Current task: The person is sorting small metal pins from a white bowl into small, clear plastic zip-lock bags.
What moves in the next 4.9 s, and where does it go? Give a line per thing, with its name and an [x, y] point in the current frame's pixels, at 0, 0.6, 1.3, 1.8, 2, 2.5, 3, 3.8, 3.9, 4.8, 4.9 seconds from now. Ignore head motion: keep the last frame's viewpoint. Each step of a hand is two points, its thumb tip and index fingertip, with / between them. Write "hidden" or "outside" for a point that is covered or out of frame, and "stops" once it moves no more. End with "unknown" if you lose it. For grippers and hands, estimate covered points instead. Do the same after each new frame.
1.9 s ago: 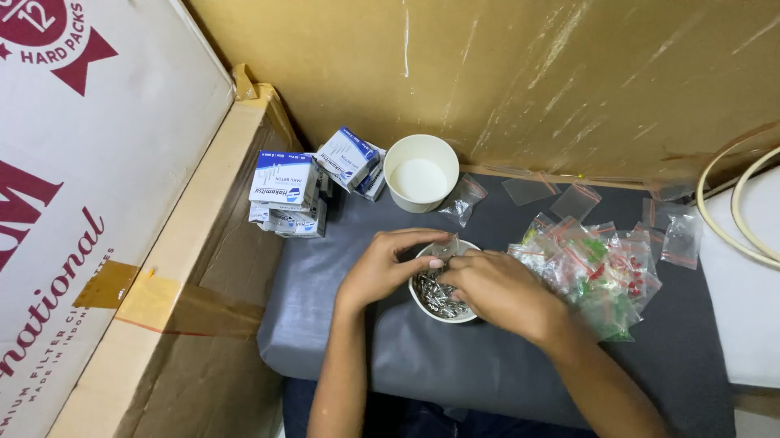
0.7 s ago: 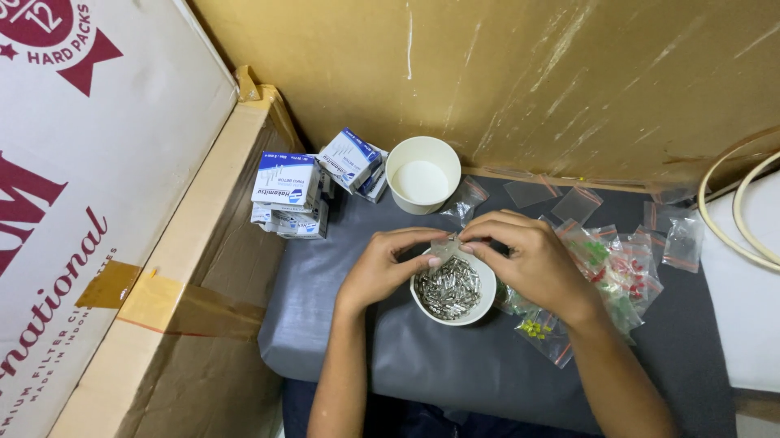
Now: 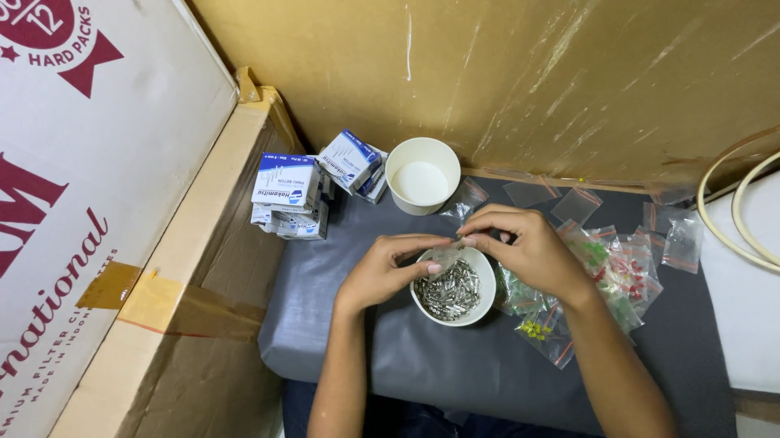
pinch of metal pins: hidden hidden hidden hidden [457, 286] [464, 236] [459, 238] hidden hidden hidden hidden
right hand: [468, 237]/[459, 235] [468, 232]/[465, 227] [470, 285]/[454, 283] [455, 297]/[450, 298] [464, 280]/[453, 286] [468, 238]/[464, 230] [460, 242]/[458, 227] [476, 269]/[462, 261] [475, 292]/[457, 286] [447, 310]/[452, 299] [447, 307]/[452, 302]

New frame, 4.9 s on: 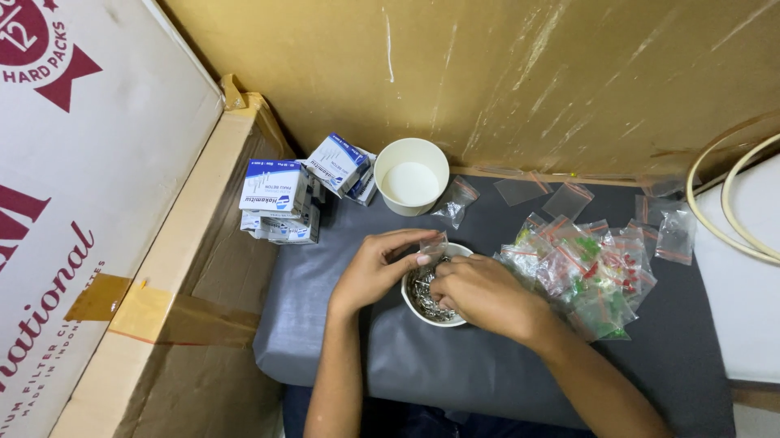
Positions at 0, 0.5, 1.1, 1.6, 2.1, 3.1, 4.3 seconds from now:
right hand: [442, 308]/[447, 302] [466, 235]/[456, 230] [457, 241]/[445, 238] [464, 243]/[453, 241] [440, 314]/[442, 301] [466, 241]/[456, 235] [455, 302]/[458, 301]

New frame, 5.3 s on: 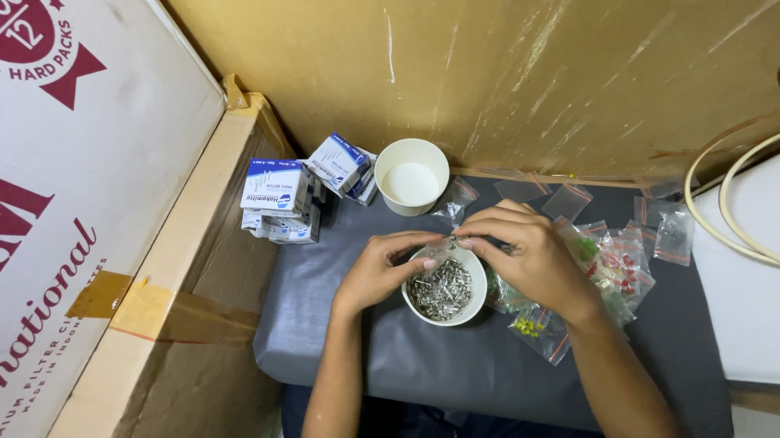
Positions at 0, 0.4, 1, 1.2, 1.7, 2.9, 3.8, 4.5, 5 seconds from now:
pinch of metal pins: hidden hidden hidden hidden hidden hidden hidden [448, 287] [459, 242]
right hand: [464, 240]/[453, 239] [455, 239]/[446, 235] [459, 237]/[450, 234] [460, 237]/[450, 231] [460, 238]/[446, 235] [446, 312]/[441, 306] [446, 317]/[442, 313] [455, 285]/[447, 288] [465, 242]/[455, 239]

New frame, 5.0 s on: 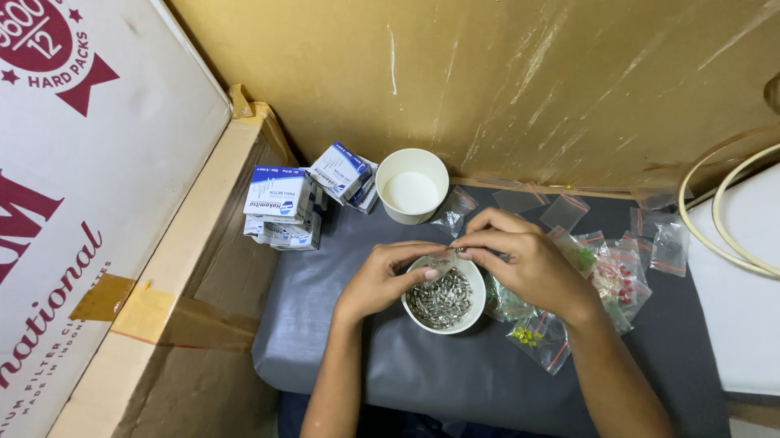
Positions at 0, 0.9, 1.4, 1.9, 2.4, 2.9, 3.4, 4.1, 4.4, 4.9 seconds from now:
right hand: [464, 250]/[454, 246] [453, 249]/[445, 244] [460, 290]/[445, 285] [447, 310]/[447, 309] [468, 267]/[456, 270] [456, 249]/[447, 246] [460, 246]/[446, 240] [467, 284]/[452, 283] [452, 312]/[448, 301] [449, 312]/[450, 312]

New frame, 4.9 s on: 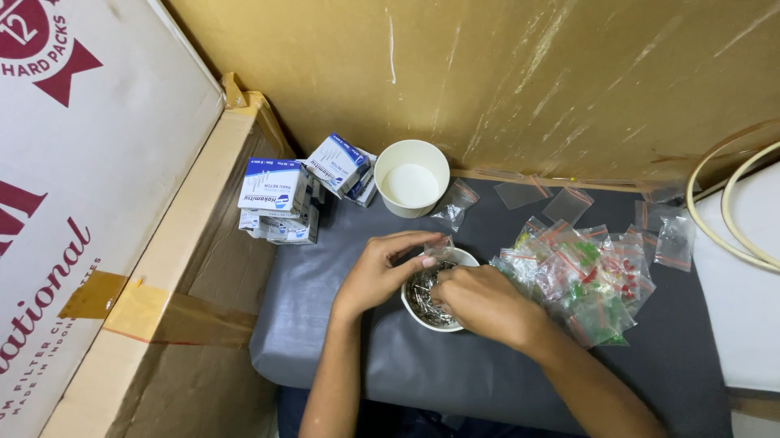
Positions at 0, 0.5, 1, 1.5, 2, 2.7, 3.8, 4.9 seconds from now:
right hand: [449, 307]/[449, 307] [463, 242]/[453, 236] [455, 240]/[443, 233] [473, 237]/[462, 222] [459, 240]/[449, 237] [468, 282]/[456, 281] [465, 252]/[453, 255] [455, 239]/[451, 240]

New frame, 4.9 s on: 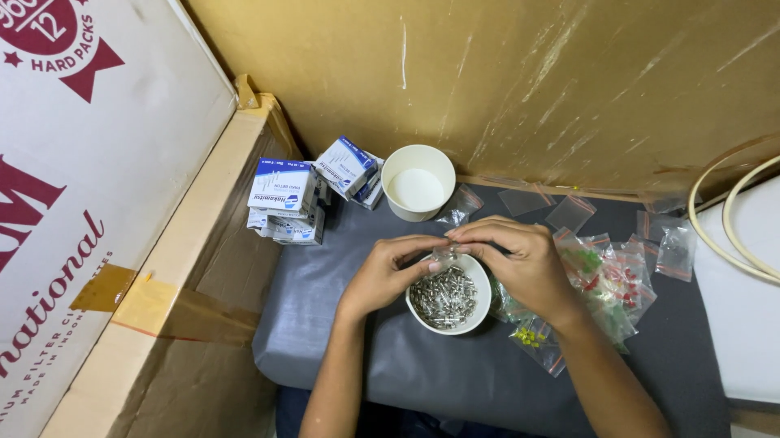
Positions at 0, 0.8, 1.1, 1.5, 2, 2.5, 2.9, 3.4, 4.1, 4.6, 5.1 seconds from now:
pinch of metal pins: hidden hidden hidden hidden hidden [454, 293] [470, 245] [466, 243] [468, 241] hidden hidden
right hand: [460, 242]/[456, 242] [461, 243]/[459, 232] [479, 280]/[466, 274] [456, 317]/[447, 309] [449, 326]/[450, 318] [462, 289]/[450, 295] [475, 244]/[463, 239] [471, 242]/[462, 237] [478, 244]/[464, 234] [477, 247]/[467, 232] [470, 267]/[460, 247]

